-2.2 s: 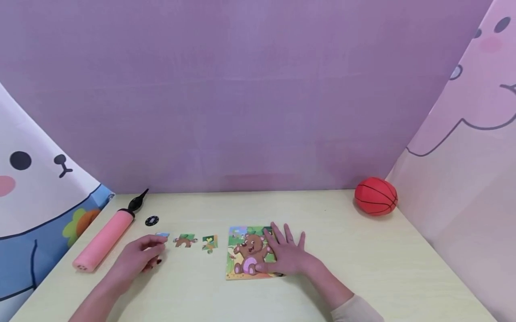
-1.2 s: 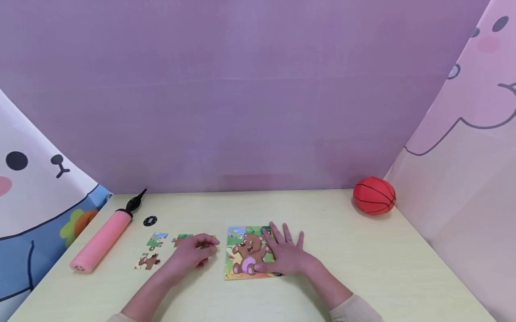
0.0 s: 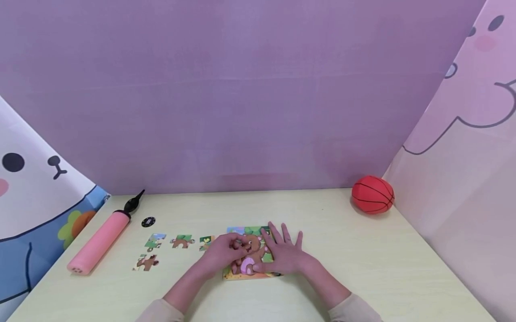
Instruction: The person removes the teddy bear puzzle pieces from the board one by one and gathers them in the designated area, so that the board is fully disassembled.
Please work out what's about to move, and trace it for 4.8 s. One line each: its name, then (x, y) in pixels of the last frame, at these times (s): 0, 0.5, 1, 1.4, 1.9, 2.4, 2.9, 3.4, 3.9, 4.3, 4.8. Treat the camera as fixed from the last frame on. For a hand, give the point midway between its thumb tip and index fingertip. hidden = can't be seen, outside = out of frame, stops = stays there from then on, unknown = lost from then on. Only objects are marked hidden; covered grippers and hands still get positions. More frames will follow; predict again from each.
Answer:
brown bear face puzzle piece: (250, 251) (250, 251) (251, 250) (251, 249) (251, 248) (245, 247) (228, 251) (208, 259) (191, 263) (182, 264) (175, 264)
left hand: (247, 249) (248, 250) (247, 249) (246, 245) (246, 244) (236, 243) (221, 247) (202, 253) (187, 258) (177, 260) (172, 258)

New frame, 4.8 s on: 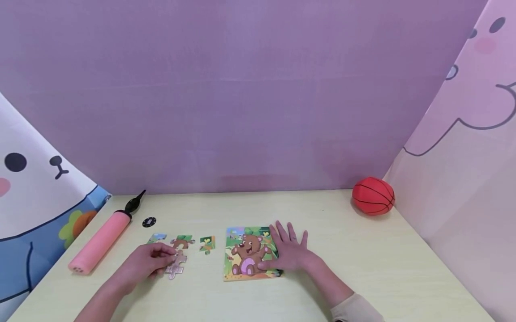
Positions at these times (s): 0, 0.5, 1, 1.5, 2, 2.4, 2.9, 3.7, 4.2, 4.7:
left hand: (173, 258) (169, 255) (185, 250) (206, 251) (233, 255) (247, 255) (258, 248) (260, 247) (258, 244) (256, 243)

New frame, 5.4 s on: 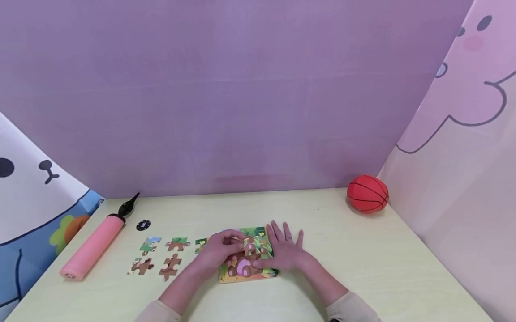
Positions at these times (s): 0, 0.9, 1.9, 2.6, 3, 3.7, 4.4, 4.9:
green puzzle piece with bear paw: (252, 247) (222, 256) (200, 265) stops
left hand: (244, 243) (213, 252) (192, 260) (202, 258) (218, 260) (232, 265) stops

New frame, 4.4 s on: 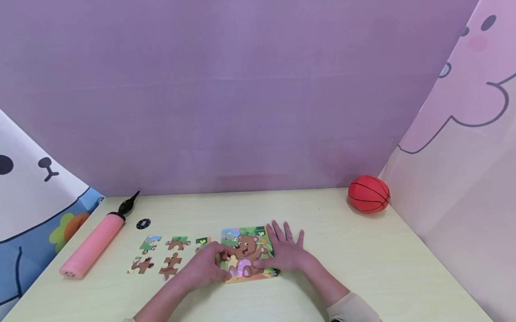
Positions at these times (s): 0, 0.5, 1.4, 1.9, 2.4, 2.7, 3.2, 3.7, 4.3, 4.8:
yellow corner puzzle piece with bear foot: (232, 269) (235, 269) (226, 268) (206, 274) (185, 279) (171, 282) (143, 286) (125, 289) stops
left hand: (232, 266) (232, 262) (223, 257) (204, 263) (184, 268) (170, 269) (143, 273) (127, 275) (127, 273) (150, 268)

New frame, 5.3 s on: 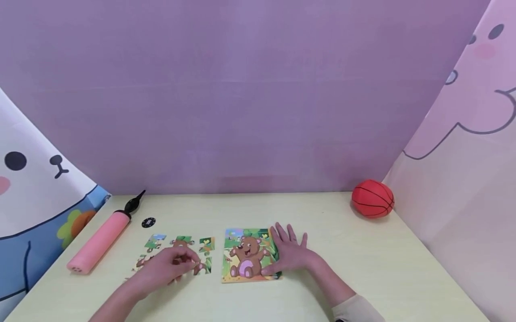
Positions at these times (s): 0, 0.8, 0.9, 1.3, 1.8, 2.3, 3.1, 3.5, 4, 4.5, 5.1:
puzzle piece with pink bear belly: (251, 270) (251, 270) (251, 270) (251, 270) (252, 269) (254, 268) (254, 266) (250, 264) (235, 266) (213, 272) (187, 278)
left hand: (195, 264) (236, 265) (239, 265) (243, 268) (243, 269) (244, 266) (243, 264) (238, 260) (225, 261) (204, 265) (177, 271)

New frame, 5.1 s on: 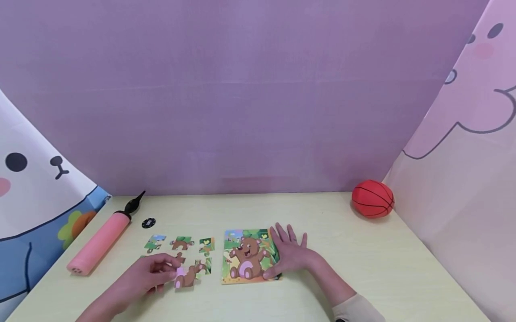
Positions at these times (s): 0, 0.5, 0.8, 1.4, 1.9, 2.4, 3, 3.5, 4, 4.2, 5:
puzzle piece with pink bear belly: (186, 278) (173, 283) (167, 285) (163, 288) stops
left hand: (177, 271) (165, 275) (160, 278) (157, 274) (171, 273) (199, 270) (234, 267) (252, 267) (262, 264) (265, 264) (264, 259)

